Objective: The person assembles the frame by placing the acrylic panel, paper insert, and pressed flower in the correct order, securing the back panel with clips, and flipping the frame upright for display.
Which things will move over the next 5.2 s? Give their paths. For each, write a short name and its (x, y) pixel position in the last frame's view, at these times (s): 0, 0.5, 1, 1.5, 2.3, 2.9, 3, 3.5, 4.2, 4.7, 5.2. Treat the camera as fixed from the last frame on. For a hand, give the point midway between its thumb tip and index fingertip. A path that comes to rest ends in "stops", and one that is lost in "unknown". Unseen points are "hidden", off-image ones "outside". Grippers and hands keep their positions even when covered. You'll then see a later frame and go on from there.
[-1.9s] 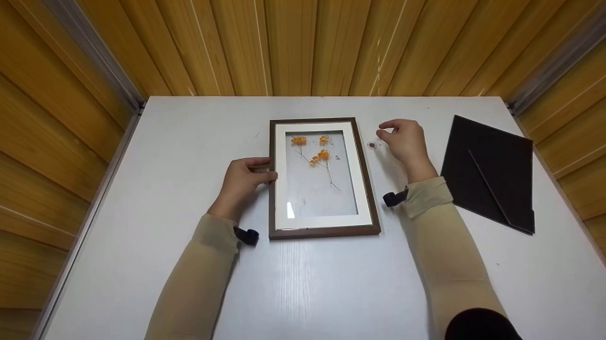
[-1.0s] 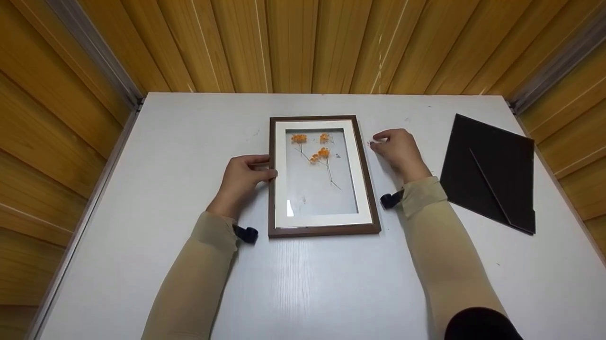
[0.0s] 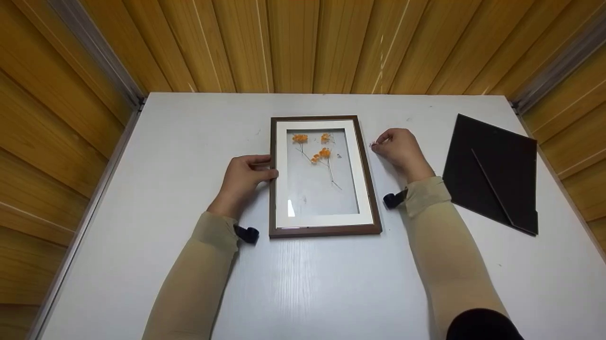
small pink pressed flower: (374, 144) (373, 144) (369, 149) (370, 148) (367, 148) (367, 146) (367, 145) (341, 146) (300, 178) stops
right hand: (379, 149) (379, 148) (375, 142) (376, 144) (373, 151) (373, 148) (372, 148) (347, 152) (306, 182) (318, 179) (392, 168)

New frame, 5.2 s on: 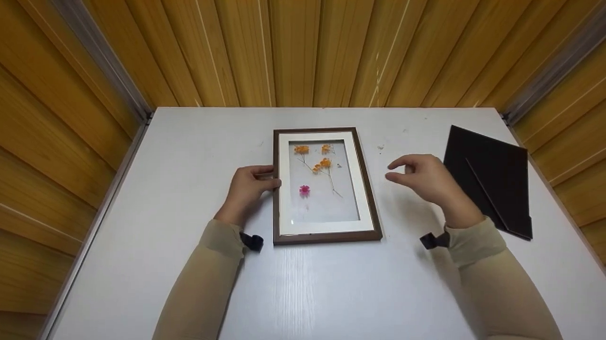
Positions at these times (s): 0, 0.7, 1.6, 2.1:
right hand: (391, 176) (442, 169) (503, 191) (512, 190)

